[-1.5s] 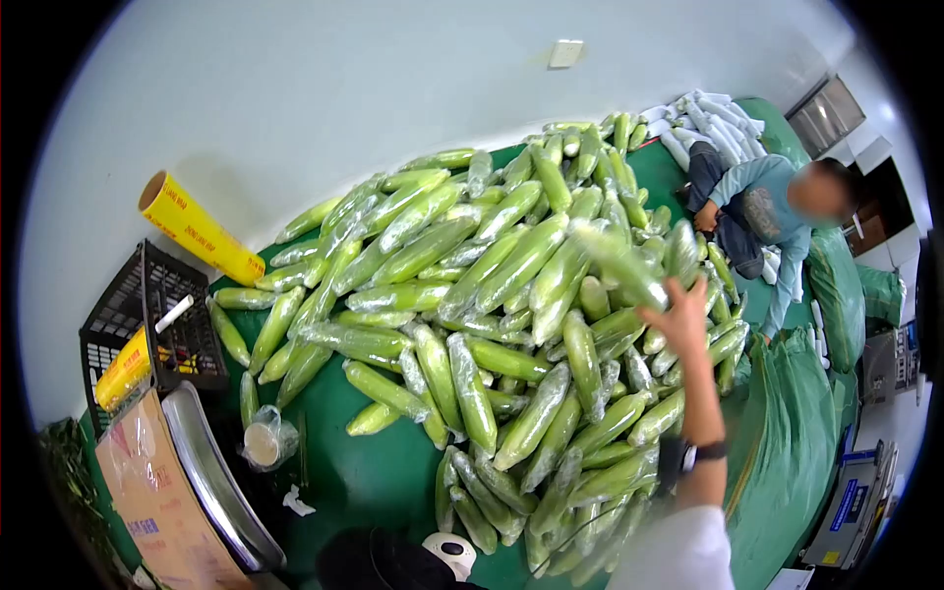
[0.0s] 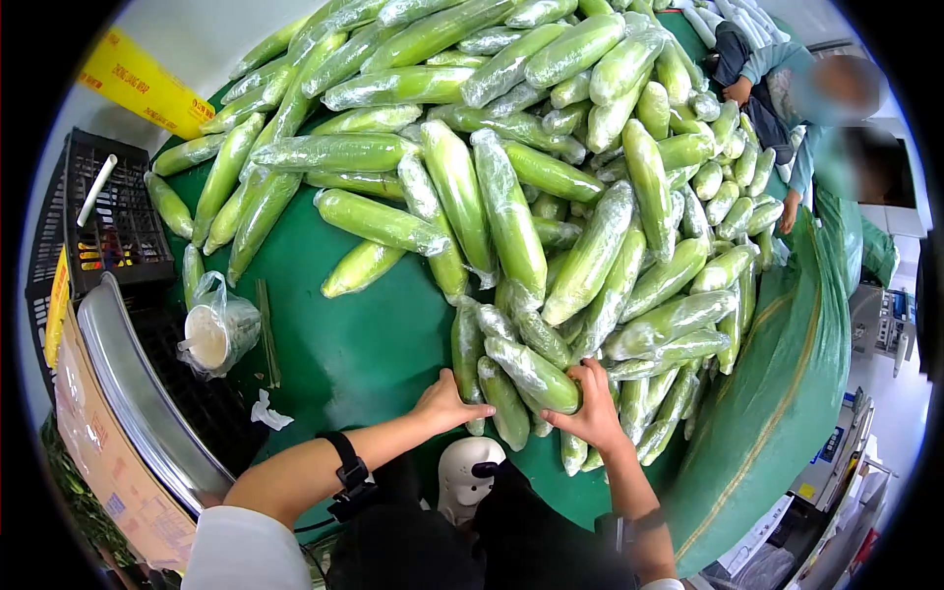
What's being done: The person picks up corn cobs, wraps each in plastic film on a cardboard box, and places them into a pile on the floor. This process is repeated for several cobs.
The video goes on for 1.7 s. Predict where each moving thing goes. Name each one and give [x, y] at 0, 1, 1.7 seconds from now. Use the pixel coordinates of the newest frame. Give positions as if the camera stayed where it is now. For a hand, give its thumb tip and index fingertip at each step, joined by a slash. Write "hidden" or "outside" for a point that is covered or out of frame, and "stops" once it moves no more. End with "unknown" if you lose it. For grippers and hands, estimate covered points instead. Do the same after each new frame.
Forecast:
bunch of plastic-wrapped corn cobs: [516, 369] [458, 374] [737, 269]
left hand: [493, 411]/[453, 380] [394, 407]/[411, 348] [729, 311]/[732, 221]
right hand: [551, 416]/[575, 371] [508, 394]/[485, 345] [766, 312]/[720, 278]

